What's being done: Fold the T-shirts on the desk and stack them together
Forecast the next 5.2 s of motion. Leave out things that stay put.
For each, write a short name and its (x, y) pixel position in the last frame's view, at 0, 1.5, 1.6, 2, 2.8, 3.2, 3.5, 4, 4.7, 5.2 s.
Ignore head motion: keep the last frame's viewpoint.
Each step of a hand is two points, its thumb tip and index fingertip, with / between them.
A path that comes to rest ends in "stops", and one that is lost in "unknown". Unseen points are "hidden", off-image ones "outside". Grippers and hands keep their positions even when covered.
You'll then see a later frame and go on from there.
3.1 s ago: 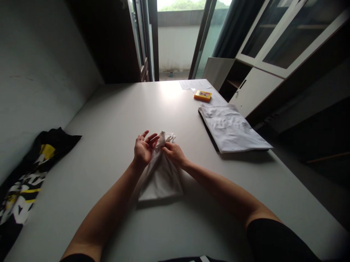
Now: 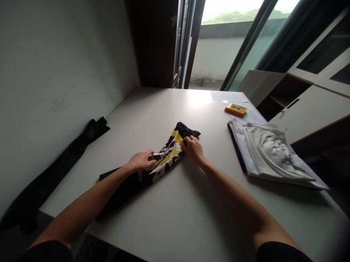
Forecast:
black T-shirt with yellow and white print: (153, 166) (170, 166) (170, 166) (174, 156) (167, 159) (178, 175) (182, 184) (182, 189) (182, 184) (183, 174)
left hand: (156, 161)/(156, 158) (170, 156)/(173, 149) (173, 156)/(175, 147) (168, 151)/(167, 141) (161, 180)/(159, 181) (171, 197)/(174, 193) (159, 208)/(162, 199) (150, 239)/(164, 216) (157, 134)/(155, 133) (149, 116)/(154, 117)
right hand: (183, 143)/(184, 142) (183, 142)/(186, 135) (184, 143)/(185, 136) (222, 135)/(222, 132) (171, 178)/(171, 170) (209, 204)/(199, 203) (230, 245)/(214, 226) outside (207, 135)/(207, 136) (214, 131)/(218, 131)

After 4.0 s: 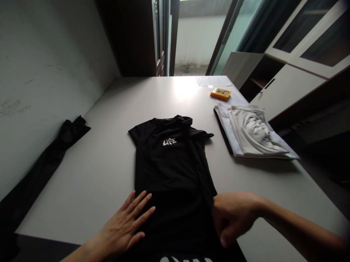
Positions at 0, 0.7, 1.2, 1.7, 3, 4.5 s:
black T-shirt with yellow and white print: (172, 182) (172, 177) (171, 170) (172, 169) (171, 168) (160, 152)
left hand: (145, 236)/(157, 212) (143, 128)/(141, 127) (130, 110)/(136, 111) (131, 110)/(134, 111) (134, 120)/(136, 120) (152, 112)/(149, 109)
right hand: (224, 247)/(226, 244) (194, 123)/(194, 124) (201, 118)/(204, 118) (203, 117)/(208, 117) (205, 118)/(209, 119) (181, 125)/(181, 120)

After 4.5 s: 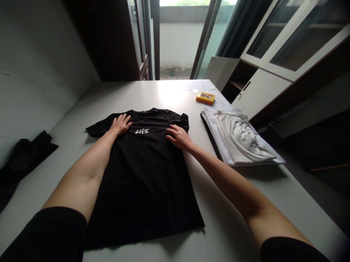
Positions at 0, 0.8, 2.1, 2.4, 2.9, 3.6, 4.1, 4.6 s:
black T-shirt with yellow and white print: (147, 167) (144, 173) (144, 177) (151, 176) (151, 180) (146, 178) (144, 177) (142, 178)
left hand: (134, 122)/(132, 118) outside/(199, 239) outside/(211, 248) (139, 169)/(140, 157) (133, 196)/(134, 176) (110, 137)/(105, 133) (197, 241)/(208, 235) (195, 238)/(199, 237)
right hand: (167, 135)/(167, 129) (183, 124)/(190, 118) (173, 129)/(172, 125) (172, 131)/(176, 122) (172, 132)/(179, 125) (173, 131)/(174, 125) (192, 128)/(197, 124) unknown

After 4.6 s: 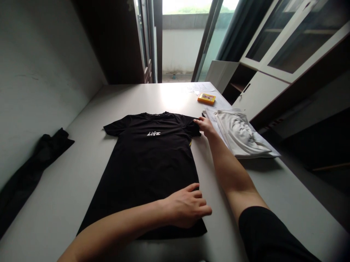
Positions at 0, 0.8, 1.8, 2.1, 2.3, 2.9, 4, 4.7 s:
black T-shirt with yellow and white print: (152, 167) (140, 170) (137, 170) (139, 170) (139, 169) (139, 169) (144, 171) (148, 180)
left hand: (199, 216)/(203, 215) (156, 222)/(161, 221) (165, 217)/(171, 199) (167, 223)/(175, 197) (168, 227)/(177, 201) (168, 225)/(175, 196) (166, 223)/(171, 196) (115, 216)/(111, 203)

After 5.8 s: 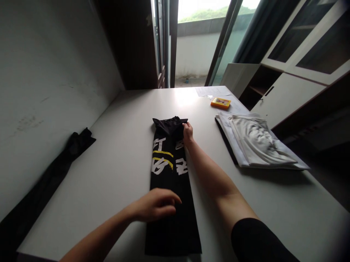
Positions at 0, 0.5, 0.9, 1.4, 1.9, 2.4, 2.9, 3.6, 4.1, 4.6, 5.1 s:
black T-shirt with yellow and white print: (171, 178) (170, 181) (168, 178) (168, 177) (167, 178) (169, 177) (169, 174) (170, 171) stops
right hand: (183, 124)/(183, 125) (181, 124)/(179, 126) (182, 124)/(180, 127) (181, 125)/(180, 126) (179, 126)/(178, 125) (179, 126)/(179, 125) (169, 125)/(167, 126) (160, 130)/(162, 123) (153, 133)/(154, 126) (162, 126)/(166, 119) (175, 122)/(178, 117)

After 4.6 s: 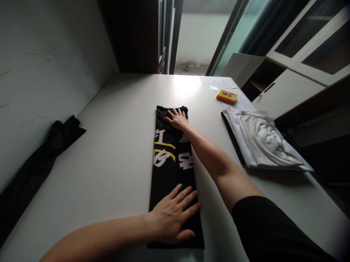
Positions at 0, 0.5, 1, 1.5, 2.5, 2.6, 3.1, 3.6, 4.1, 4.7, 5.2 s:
black T-shirt with yellow and white print: (174, 169) (174, 170) (176, 171) (176, 171) (180, 179) (184, 192) (184, 193) (177, 174) (179, 173) stops
left hand: (197, 240)/(202, 206) (197, 252)/(206, 222) outside/(209, 244) (142, 209)/(162, 192) (161, 222)/(167, 223) (163, 242)/(167, 250) (170, 163)/(169, 167) (166, 139)/(164, 141) (173, 150)/(173, 143) (179, 191)/(187, 174) (196, 227)/(208, 207)
right hand: (165, 119)/(168, 112) (178, 115)/(182, 110) (200, 145)/(197, 137) (199, 219)/(185, 207) (197, 228)/(199, 233) (204, 247)/(210, 249) (203, 166)/(195, 169) (188, 140)/(189, 142) (189, 143)/(187, 139) (183, 149)/(183, 137) unknown

